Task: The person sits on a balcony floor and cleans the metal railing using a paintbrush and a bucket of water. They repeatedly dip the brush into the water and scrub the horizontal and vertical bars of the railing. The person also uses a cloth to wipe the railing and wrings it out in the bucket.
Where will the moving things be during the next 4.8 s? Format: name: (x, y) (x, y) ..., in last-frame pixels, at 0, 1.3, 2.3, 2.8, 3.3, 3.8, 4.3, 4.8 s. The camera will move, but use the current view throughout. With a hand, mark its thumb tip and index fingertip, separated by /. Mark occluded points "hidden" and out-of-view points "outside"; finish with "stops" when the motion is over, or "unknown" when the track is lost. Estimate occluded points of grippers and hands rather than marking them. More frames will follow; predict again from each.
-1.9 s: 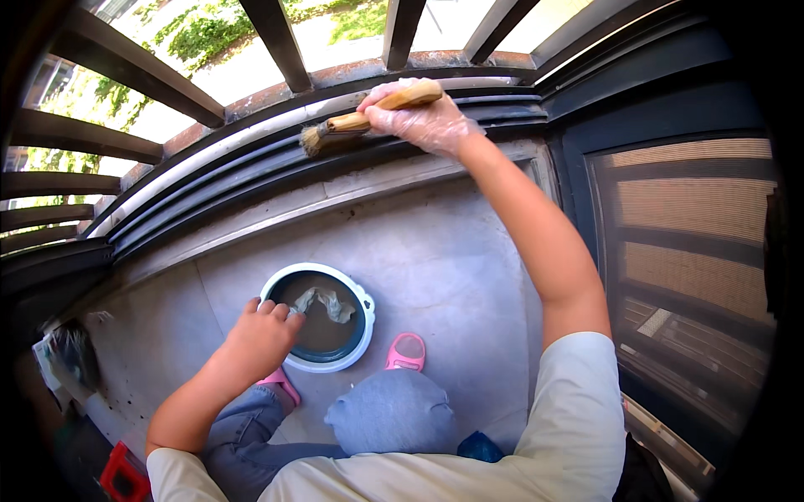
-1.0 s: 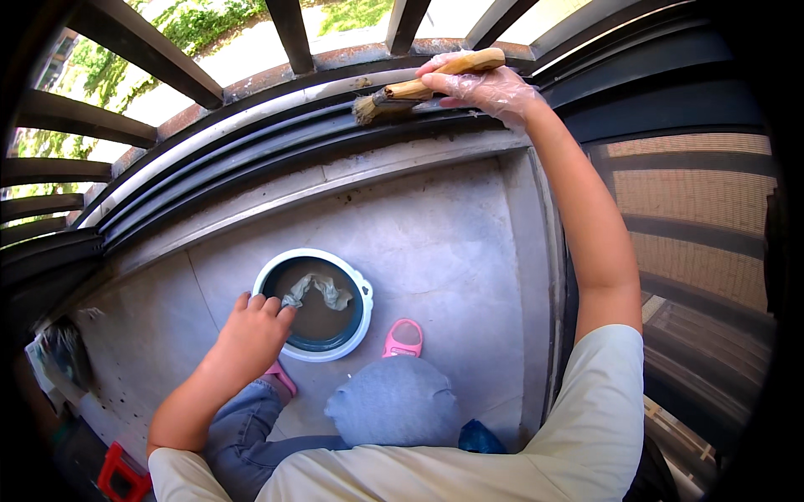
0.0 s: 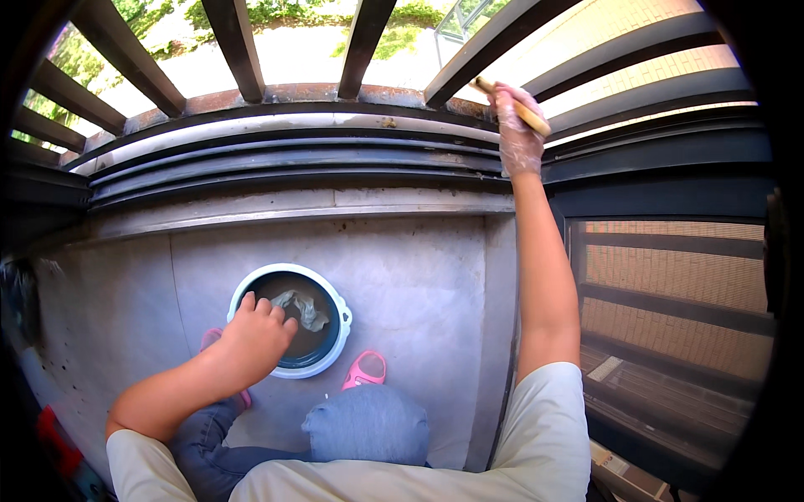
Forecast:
wooden-handled paintbrush: (505, 103) (491, 78) (488, 88) (501, 87) (492, 89) (533, 182) (501, 333) (455, 379)
left hand: (271, 340)/(280, 326) (273, 350)/(283, 334) (276, 349)/(284, 334) (276, 344)/(288, 330) (277, 347)/(289, 333) (280, 345)/(290, 331) (294, 346)/(312, 331) (320, 352)/(339, 340)
right hand: (507, 90)/(502, 84) (495, 59)/(493, 58) (489, 76)/(487, 76) (499, 76)/(504, 70) (491, 74)/(493, 74) (577, 181)/(570, 184) (515, 327)/(506, 328) (472, 394)/(451, 376)

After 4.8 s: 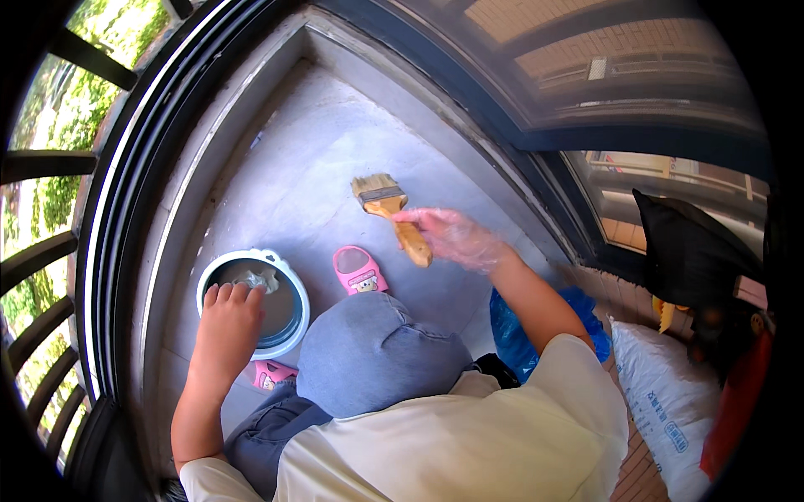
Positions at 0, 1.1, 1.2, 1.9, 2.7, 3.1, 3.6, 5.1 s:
wooden-handled paintbrush: (394, 216) (489, 207) (491, 208) hidden hidden hidden hidden hidden
gray-green cloth: (259, 280) (259, 280) (259, 280) (252, 283) (261, 289) (255, 287) (246, 292) (237, 313)
left hand: (257, 315)/(259, 292) (261, 318)/(265, 294) (258, 320)/(261, 296) (253, 299)/(245, 292) (248, 297)/(251, 289) (249, 299)/(244, 297) (261, 309)/(234, 300) (221, 309)/(220, 313)
right hand: (420, 217)/(395, 214) (471, 210)/(475, 210) (468, 212)/(470, 212) (255, 289)/(249, 284) (253, 287)/(244, 285) (260, 284)/(255, 283) (259, 286)/(257, 282) (238, 323)/(243, 328)

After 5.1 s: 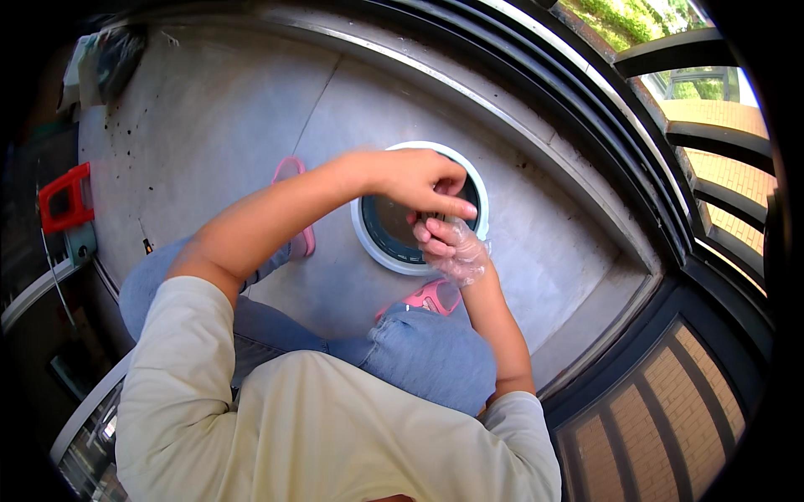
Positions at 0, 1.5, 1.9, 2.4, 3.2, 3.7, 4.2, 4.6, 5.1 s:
gray-green cloth: (435, 211) (436, 226) (419, 175) (436, 177) (522, 191) (490, 169) (481, 179) (437, 222) (404, 230)
left hand: (460, 214)/(438, 192) (425, 216)/(384, 223) (391, 160)/(382, 187) (416, 157)/(396, 179) (458, 194)/(479, 170) (446, 149)/(462, 146) (403, 181)/(415, 172) (352, 204)/(350, 199) (339, 203)/(335, 197)
right hand: (430, 219)/(418, 219) (371, 243)/(391, 254) (390, 186)/(396, 187) (416, 203)/(434, 170) (495, 194)/(500, 179) (477, 191)/(480, 179) (540, 214)/(544, 210) (500, 255)/(508, 243) (480, 270)/(478, 258)

